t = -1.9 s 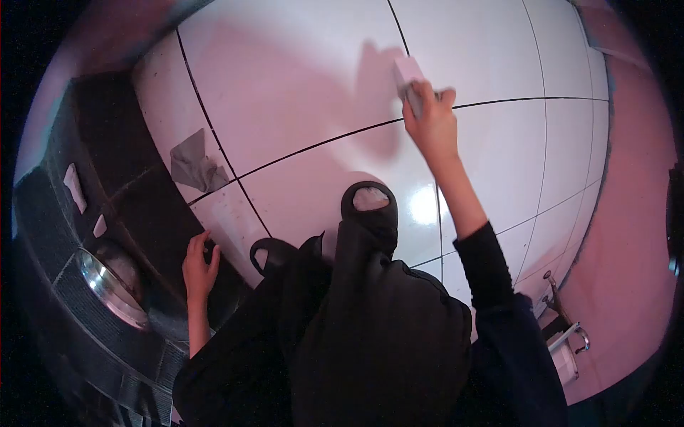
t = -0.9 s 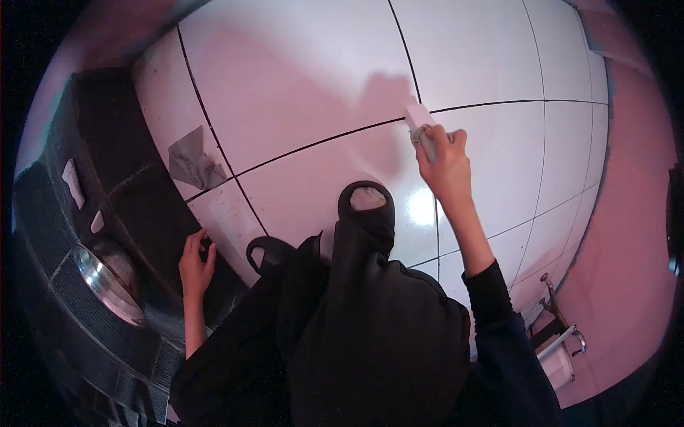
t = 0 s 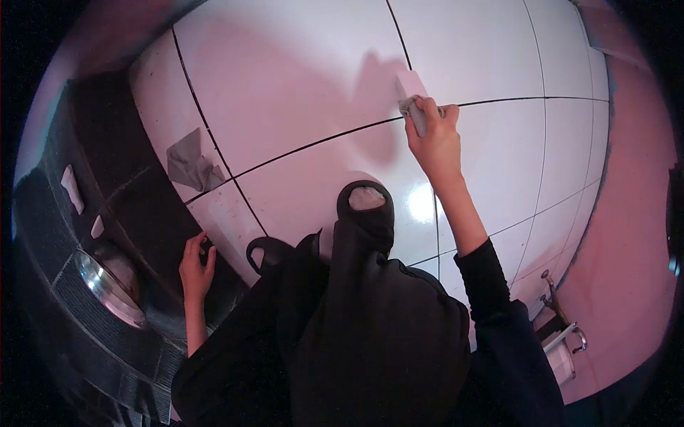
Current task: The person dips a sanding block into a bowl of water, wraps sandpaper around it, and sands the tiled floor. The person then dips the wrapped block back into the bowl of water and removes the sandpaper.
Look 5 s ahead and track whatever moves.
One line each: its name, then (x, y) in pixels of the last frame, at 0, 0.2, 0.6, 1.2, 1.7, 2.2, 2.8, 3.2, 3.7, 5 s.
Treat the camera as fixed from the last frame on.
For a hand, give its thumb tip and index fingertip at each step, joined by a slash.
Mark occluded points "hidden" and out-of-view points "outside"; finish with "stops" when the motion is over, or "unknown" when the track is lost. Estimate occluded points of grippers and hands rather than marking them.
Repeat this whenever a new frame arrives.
sanding block wrapped in sandpaper: (413, 98) (412, 120) (414, 103) (416, 113) (413, 107) (411, 109) (408, 82) (414, 110) (411, 98) outside
left hand: (212, 247)/(203, 231) (211, 246)/(203, 230) (212, 247)/(203, 230) (211, 246)/(203, 230) (212, 246)/(204, 229) (211, 247)/(203, 231) (213, 245)/(204, 229) (212, 248)/(203, 232) (207, 244)/(196, 225) (575, 320)/(586, 325)
right hand: (413, 121)/(420, 102) (411, 142)/(415, 121) (413, 125)/(423, 106) (414, 135)/(422, 115) (411, 130)/(418, 111) (410, 134)/(417, 114) (406, 98)/(416, 79) (413, 132)/(419, 111) (411, 116)/(419, 96) outside

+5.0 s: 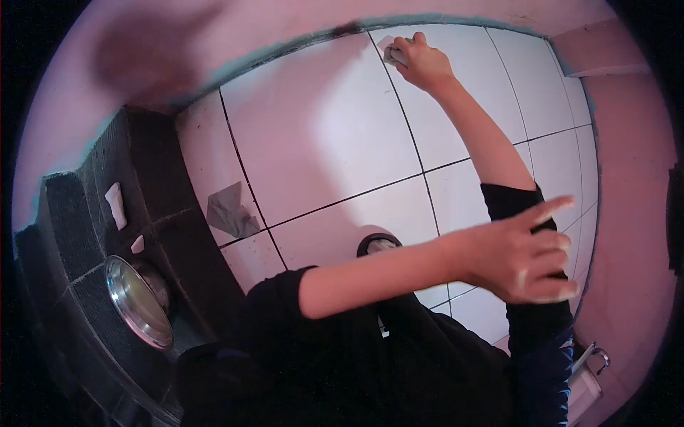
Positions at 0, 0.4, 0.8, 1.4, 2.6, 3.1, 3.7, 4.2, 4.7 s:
sanding block wrapped in sandpaper: (392, 51) (414, 87) (401, 110) (398, 95) (390, 80) (395, 89) (395, 90) (414, 143) (391, 81)
left hand: (555, 282)/(565, 282) (514, 318)/(543, 311) (416, 291)/(423, 266) (407, 283)/(418, 261) stops
right hand: (400, 60)/(395, 44) (413, 93)/(421, 79) (402, 126)/(406, 110) (399, 108)/(400, 90) (391, 91)/(393, 74) (398, 103)/(401, 85) (396, 107)/(399, 87) (416, 161)/(419, 140) (395, 97)/(396, 79)

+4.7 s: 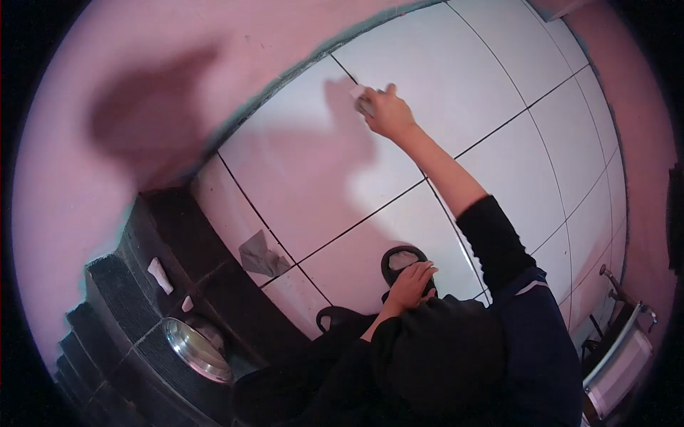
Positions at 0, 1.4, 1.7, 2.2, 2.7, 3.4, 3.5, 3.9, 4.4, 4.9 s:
sanding block wrapped in sandpaper: (362, 101) (418, 178) (390, 138) (342, 78) (419, 182) (376, 123) (365, 111) (331, 72) (378, 136) (332, 75)
right hand: (372, 117)/(367, 98) (425, 197)/(421, 177) (398, 153)/(393, 134) (347, 86)/(343, 71) (423, 197)/(421, 179) (383, 137)/(379, 118) (373, 123)/(369, 106) (335, 80)/(331, 64) (381, 147)/(374, 127) (335, 81)/(333, 68)

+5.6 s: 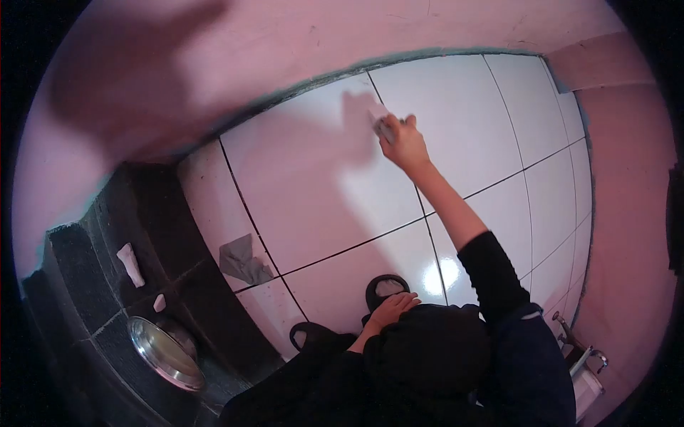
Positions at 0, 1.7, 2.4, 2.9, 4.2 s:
sanding block wrapped in sandpaper: (382, 124) hidden (486, 243) (473, 254) (424, 218)
black slide sandal: (385, 292) hidden hidden (286, 355) hidden

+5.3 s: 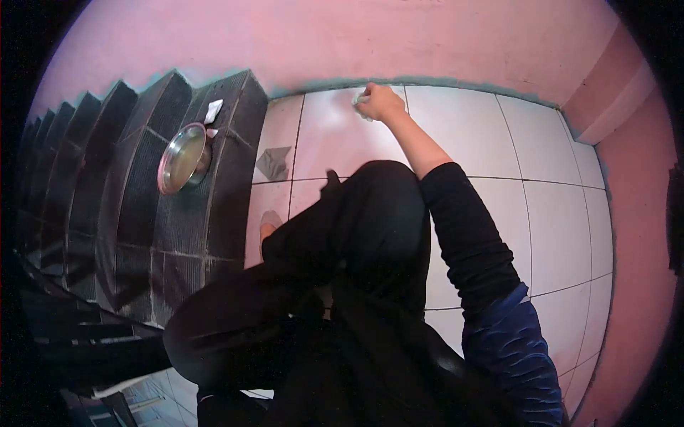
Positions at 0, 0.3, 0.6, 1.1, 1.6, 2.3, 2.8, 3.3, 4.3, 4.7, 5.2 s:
sanding block wrapped in sandpaper: (362, 105) (377, 126) (380, 142) (426, 132) (411, 100) (440, 127) (407, 130) (403, 130) (399, 114) (396, 102) (398, 109)
black slide sandal: (332, 178) (310, 184) (288, 190) (267, 162) (251, 218) hidden hidden hidden hidden hidden hidden
left hand: (269, 243)/(268, 232) (223, 276)/(226, 278) (298, 211)/(282, 201) (257, 142)/(235, 151) (252, 226)/(242, 219) (266, 180)/(264, 175) (368, 132)/(359, 133) (379, 190)/(378, 190) (380, 197)/(376, 195) stops
right hand: (358, 102)/(367, 94) (376, 126)/(382, 114) (378, 142)/(387, 128) (421, 134)/(431, 123) (405, 96)/(416, 91) (435, 120)/(442, 122) (403, 135)/(411, 125) (399, 137)/(407, 128) (397, 118)/(401, 111) (395, 108)/(398, 100) (397, 113)/(401, 105)

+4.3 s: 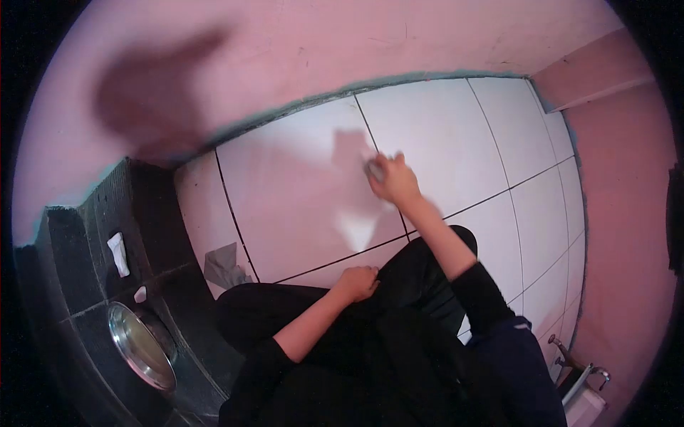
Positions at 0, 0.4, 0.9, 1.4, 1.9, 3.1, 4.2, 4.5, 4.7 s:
sanding block wrapped in sandpaper: (374, 167) (361, 142) (369, 154) (344, 108) (367, 171) (353, 128) (342, 108) (353, 144) (373, 189)
left hand: (378, 280)/(370, 275) (382, 277)/(378, 268) (379, 277)/(373, 270) (367, 283)/(364, 282) stops
right hand: (373, 175)/(376, 160) (362, 152)/(363, 137) (370, 163)/(371, 148) (344, 114)/(346, 101) (369, 180)/(369, 164) (355, 135)/(356, 120) (341, 115)/(343, 100) (352, 151)/(354, 134) (374, 201)/(377, 182)

